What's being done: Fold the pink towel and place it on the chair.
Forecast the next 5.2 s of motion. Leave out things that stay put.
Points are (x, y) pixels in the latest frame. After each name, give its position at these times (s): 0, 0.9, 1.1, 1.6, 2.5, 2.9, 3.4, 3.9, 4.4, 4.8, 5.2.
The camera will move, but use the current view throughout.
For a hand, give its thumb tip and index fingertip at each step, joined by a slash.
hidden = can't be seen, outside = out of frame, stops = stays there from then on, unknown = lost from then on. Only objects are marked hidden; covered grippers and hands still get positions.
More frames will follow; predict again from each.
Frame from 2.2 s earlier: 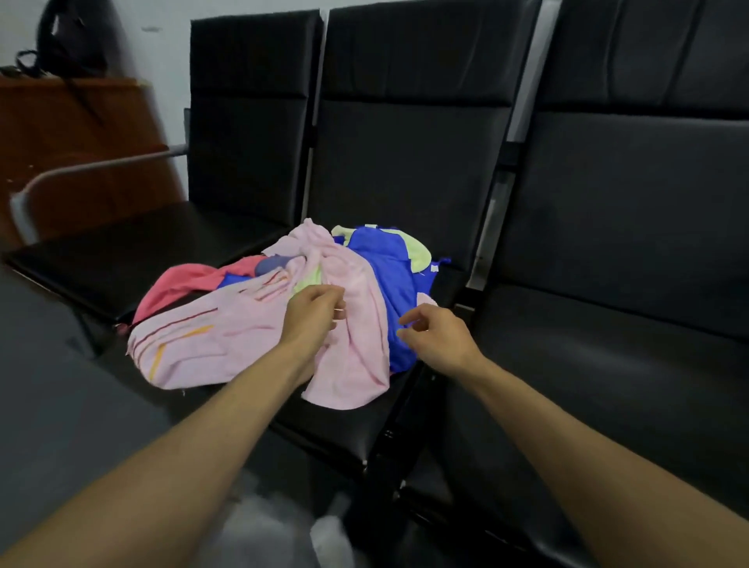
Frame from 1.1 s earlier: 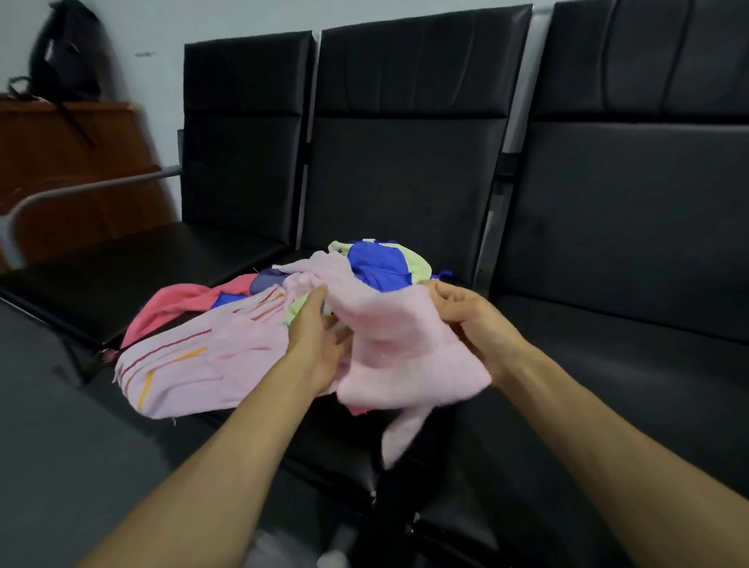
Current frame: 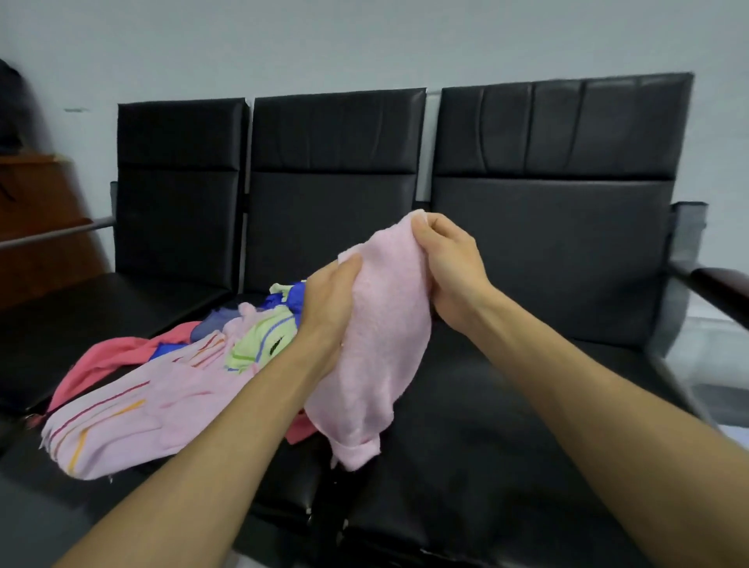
pink terry towel: (377, 334) (523, 449) (531, 442) (524, 432) (507, 436) (509, 450) (509, 445) (515, 429) (562, 318) (617, 350) (600, 377)
left hand: (357, 255)/(372, 264) (485, 383)/(473, 361) (483, 353)/(483, 359) (462, 354)/(454, 348) (402, 355)/(397, 349) (409, 355)/(408, 344) (395, 355)/(396, 350) (427, 326)/(421, 328) (420, 141)/(422, 127) (422, 141)/(412, 122) (401, 185)/(408, 169)
right hand: (413, 217)/(396, 233) (556, 421)/(560, 415) (585, 402)/(569, 408) (586, 390)/(577, 374) (611, 426)/(601, 393) (619, 438)/(646, 453) (615, 385)/(616, 387) (621, 348)/(604, 336) outside outside outside

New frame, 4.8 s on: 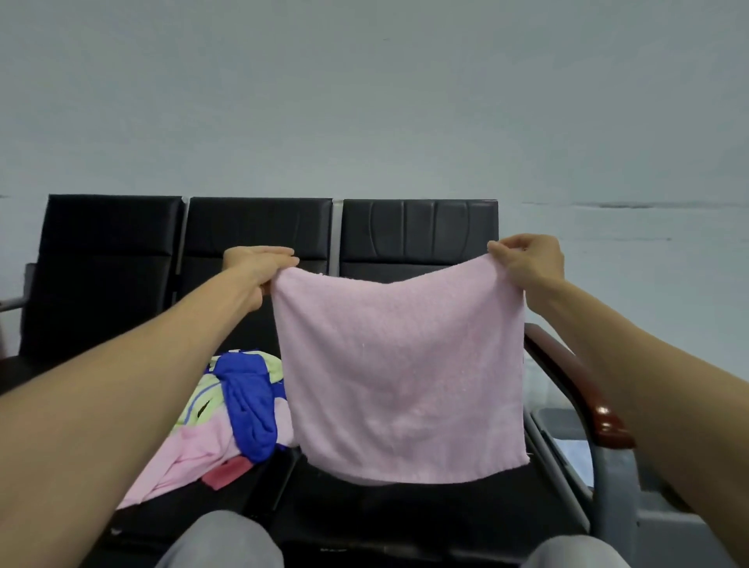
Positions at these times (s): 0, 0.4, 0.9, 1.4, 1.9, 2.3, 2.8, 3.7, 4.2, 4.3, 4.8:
pink terry towel: (404, 375) (400, 392) (402, 365) (396, 390) (395, 378) (398, 395) (397, 435) (395, 464) (397, 468) (404, 472) (423, 482)
left hand: (301, 264)/(295, 254) (291, 288)/(296, 277) (291, 273)/(286, 266) (288, 274)/(283, 276) (290, 278)/(290, 274) (292, 275)/(293, 276) (315, 379)/(321, 380) (313, 470)/(310, 480) (325, 466)/(308, 453) (327, 468)/(312, 454) (375, 432)/(373, 438)
right hand: (491, 241)/(491, 248) (512, 273)/(493, 256) (495, 284)/(501, 269) (497, 285)/(510, 305) (515, 297)/(507, 297) (516, 290)/(503, 287) (483, 381)/(478, 378) (491, 498)/(490, 492) (479, 485)/(491, 481) (487, 489)/(493, 486) (473, 468)/(484, 476)

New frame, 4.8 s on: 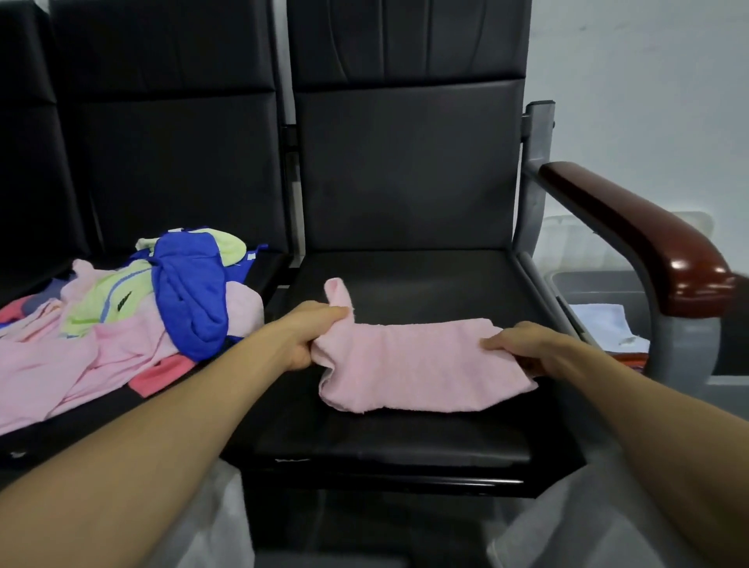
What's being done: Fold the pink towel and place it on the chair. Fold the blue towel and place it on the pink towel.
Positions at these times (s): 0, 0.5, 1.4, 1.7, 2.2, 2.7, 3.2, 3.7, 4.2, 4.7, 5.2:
pink terry towel: (415, 364) (473, 369) (445, 359) (397, 330) (349, 280) (359, 269) (351, 267) stops
blue towel: (190, 292) (190, 292) (190, 292) (190, 292) (190, 292) (190, 292) (190, 292) (190, 292) (179, 272) (279, 269) (365, 341)
left hand: (349, 313)/(347, 320) (484, 318)/(483, 335) (395, 339)/(414, 340) (363, 324)/(373, 328) (312, 278)/(312, 274) (326, 263)/(331, 261) (259, 302)/(270, 294) (169, 324)/(183, 312) (192, 314)/(204, 300) (218, 259)/(233, 244) (376, 319)/(398, 282)
right hand: (479, 345)/(492, 353) (501, 347)/(492, 355) (466, 321)/(480, 323) (402, 273)/(396, 269) (387, 255)/(376, 249) (400, 266)/(386, 260) (327, 288)/(323, 285) (238, 329)/(233, 336) (213, 316)/(206, 324) (292, 240)/(297, 232) (417, 300)/(407, 300)

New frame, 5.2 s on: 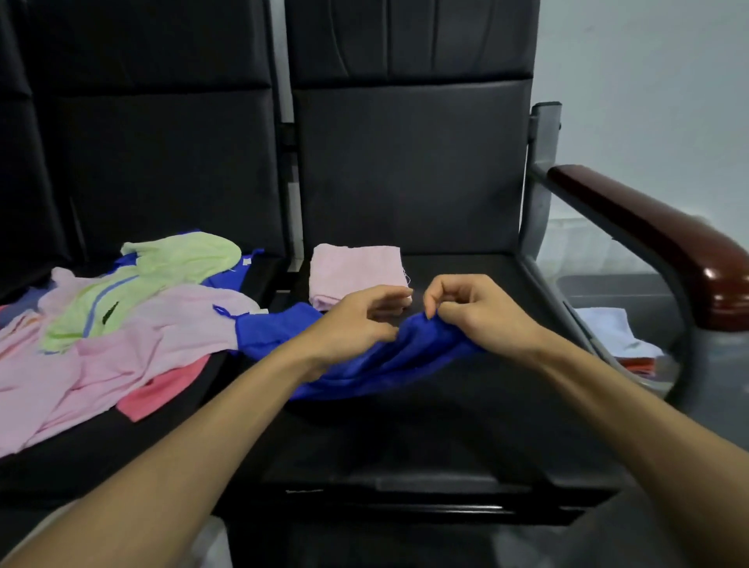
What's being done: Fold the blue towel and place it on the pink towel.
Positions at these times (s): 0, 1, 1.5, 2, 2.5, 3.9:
blue towel: (374, 357) (402, 366) (398, 366) (385, 313) (393, 248) (414, 395)
left hand: (391, 336)/(412, 296) (361, 344)/(359, 348) (318, 327)/(316, 331) (290, 257)/(296, 257) (253, 156)/(267, 151) (339, 348)/(346, 327)
right hand: (437, 317)/(428, 319) (464, 310)/(470, 319) (482, 340)/(498, 341) (496, 231)/(488, 243) (517, 145)/(506, 157) (482, 338)/(483, 334)

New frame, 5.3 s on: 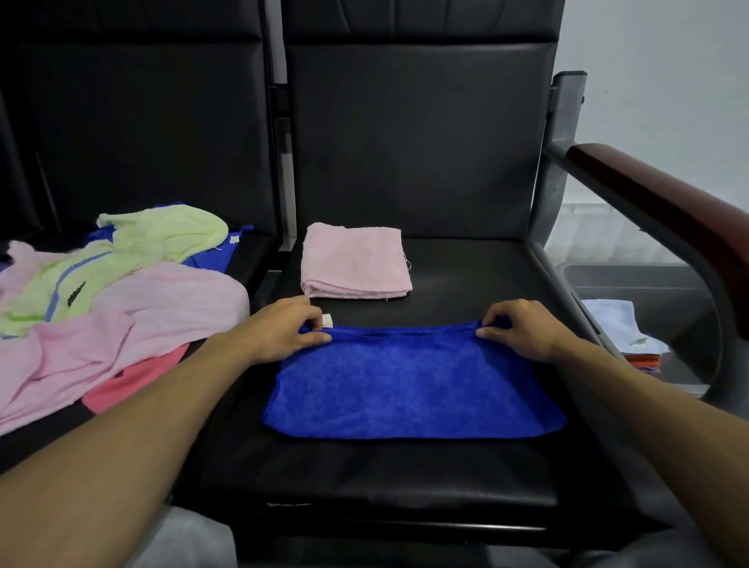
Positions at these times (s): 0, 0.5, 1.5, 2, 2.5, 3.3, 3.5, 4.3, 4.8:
blue towel: (412, 383) (408, 332) (408, 394) (414, 391) (468, 387) (489, 385) (469, 383) (398, 306) (364, 257)
left hand: (330, 338)/(319, 336) (318, 273)/(316, 282) (298, 329)/(278, 328) (310, 373)/(300, 376) (433, 325)/(439, 330) (448, 348)/(467, 362) (424, 342)/(443, 351) (347, 305)/(358, 303) (309, 226)/(316, 229)
right hand: (476, 331)/(480, 333) (499, 265)/(495, 267) (487, 333)/(506, 345) (512, 370)/(512, 379) (520, 366)/(514, 371) (503, 324)/(514, 359) (473, 344)/(513, 341) (426, 244)/(406, 247) (401, 241)/(384, 226)

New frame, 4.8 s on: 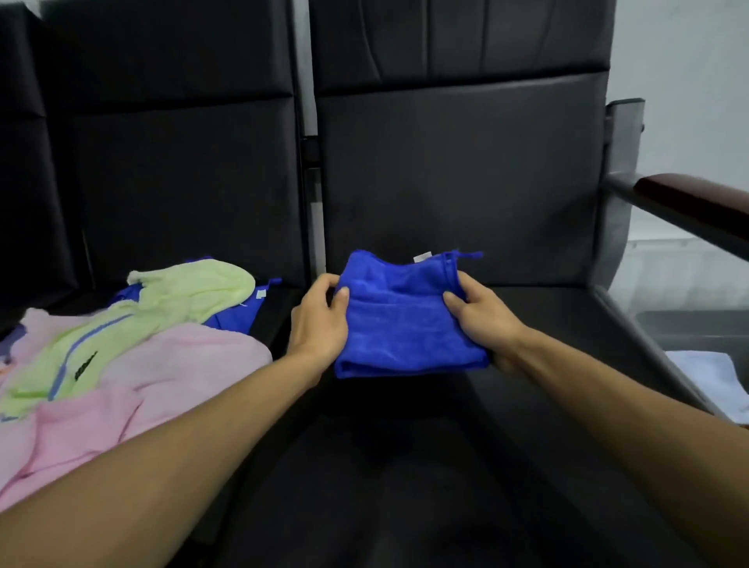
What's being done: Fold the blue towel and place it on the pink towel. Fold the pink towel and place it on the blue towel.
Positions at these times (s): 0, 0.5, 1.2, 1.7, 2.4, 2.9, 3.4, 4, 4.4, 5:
blue towel: (405, 316) (396, 307) stops
pink towel with label: (64, 436) (64, 436) (64, 436) (64, 436) (63, 368) (171, 408) (324, 433) (433, 442) (464, 297) (482, 563)
left hand: (342, 282)/(349, 285) (352, 284)/(350, 282) (216, 393)/(225, 362) (50, 454)/(62, 410) (27, 424)/outside (116, 389)/(104, 428) (174, 303)/(200, 327) (315, 360)/(311, 369) (309, 195)/(320, 204) (319, 451)/(312, 467)
right hand: (447, 295)/(427, 278) (423, 289)/(423, 284) (309, 347)/(306, 327) (123, 417)/(152, 386) (131, 306)/(106, 313) (261, 320)/(251, 324) (419, 321)/(411, 315) (552, 348)/(556, 357) (617, 181)/(605, 201) (638, 486)/(653, 517)

